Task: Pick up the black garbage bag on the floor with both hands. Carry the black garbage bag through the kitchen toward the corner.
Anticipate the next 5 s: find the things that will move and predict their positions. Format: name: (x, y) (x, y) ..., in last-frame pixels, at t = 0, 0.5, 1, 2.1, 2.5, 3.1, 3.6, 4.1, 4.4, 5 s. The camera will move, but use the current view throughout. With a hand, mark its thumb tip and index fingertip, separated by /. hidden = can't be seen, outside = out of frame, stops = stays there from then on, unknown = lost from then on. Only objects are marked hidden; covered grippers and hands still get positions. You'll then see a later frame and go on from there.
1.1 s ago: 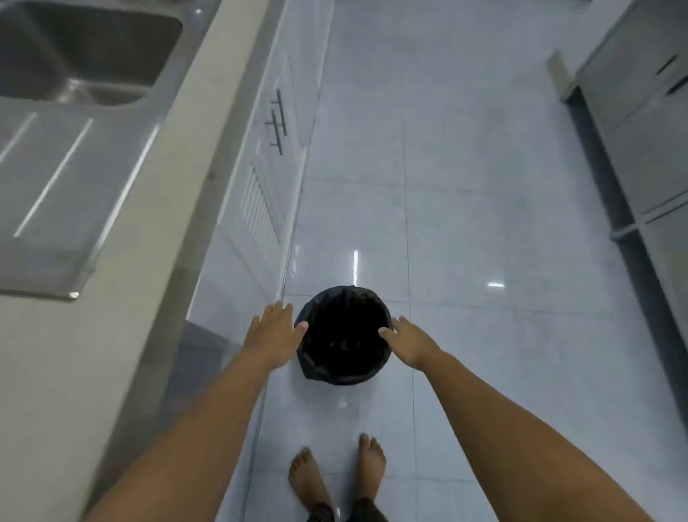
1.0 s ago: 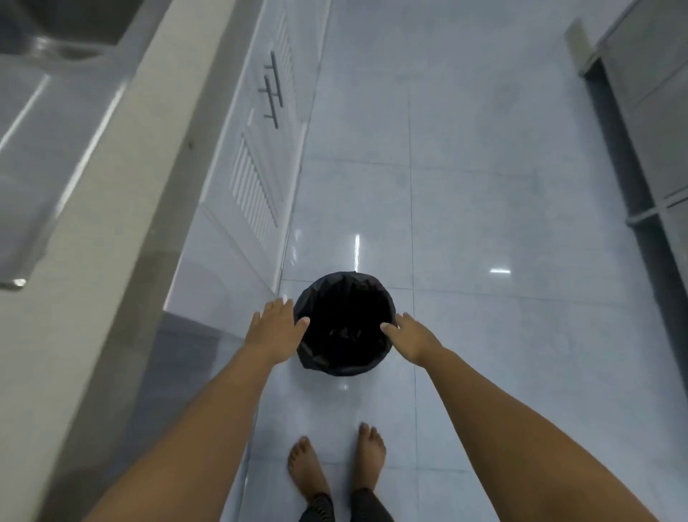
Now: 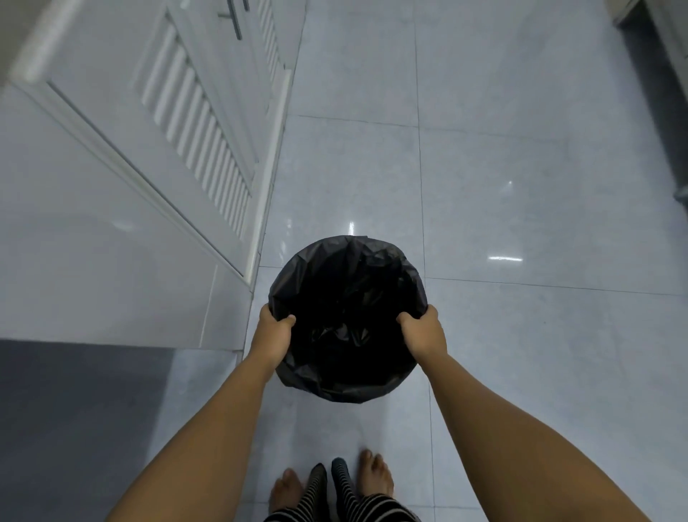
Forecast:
bin lined with black garbage bag: (348, 319) (393, 278) (521, 193) outside outside outside outside outside outside outside
left hand: (292, 317)/(281, 305) (297, 274)/(279, 263) (375, 139)/(330, 160) outside outside outside outside outside outside outside
right hand: (403, 316)/(416, 306) (510, 261)/(518, 252) outside/(683, 169) outside outside outside outside outside outside outside

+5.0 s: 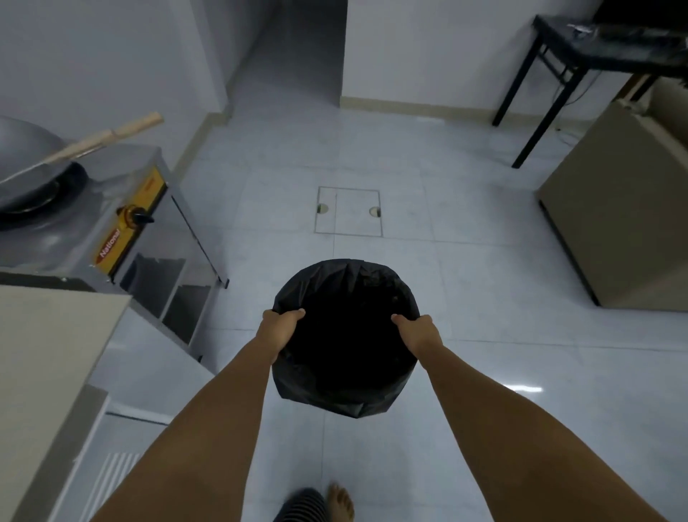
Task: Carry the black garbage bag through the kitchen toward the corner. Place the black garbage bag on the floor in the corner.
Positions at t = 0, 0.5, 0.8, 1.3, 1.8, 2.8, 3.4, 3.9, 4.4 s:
bin lined with black garbage bag: (345, 337) (337, 231) (327, 189) (312, 141) (261, 135) (216, 189) (220, 209) (221, 208) (214, 211)
left hand: (305, 306)/(281, 313) (305, 205)/(287, 221) (297, 167)/(280, 184) (286, 130)/(272, 151) (239, 131)/(231, 154) (208, 197)/(207, 214) (214, 219)/(210, 235) (217, 216)/(204, 229) (211, 215)/(198, 231)
right hand: (392, 313)/(415, 320) (371, 209)/(391, 221) (356, 170)/(375, 182) (332, 119)/(347, 127) (269, 112)/(281, 117) (214, 170)/(219, 171) (220, 192)/(222, 192) (226, 197)/(221, 186) (225, 204)/(219, 191)

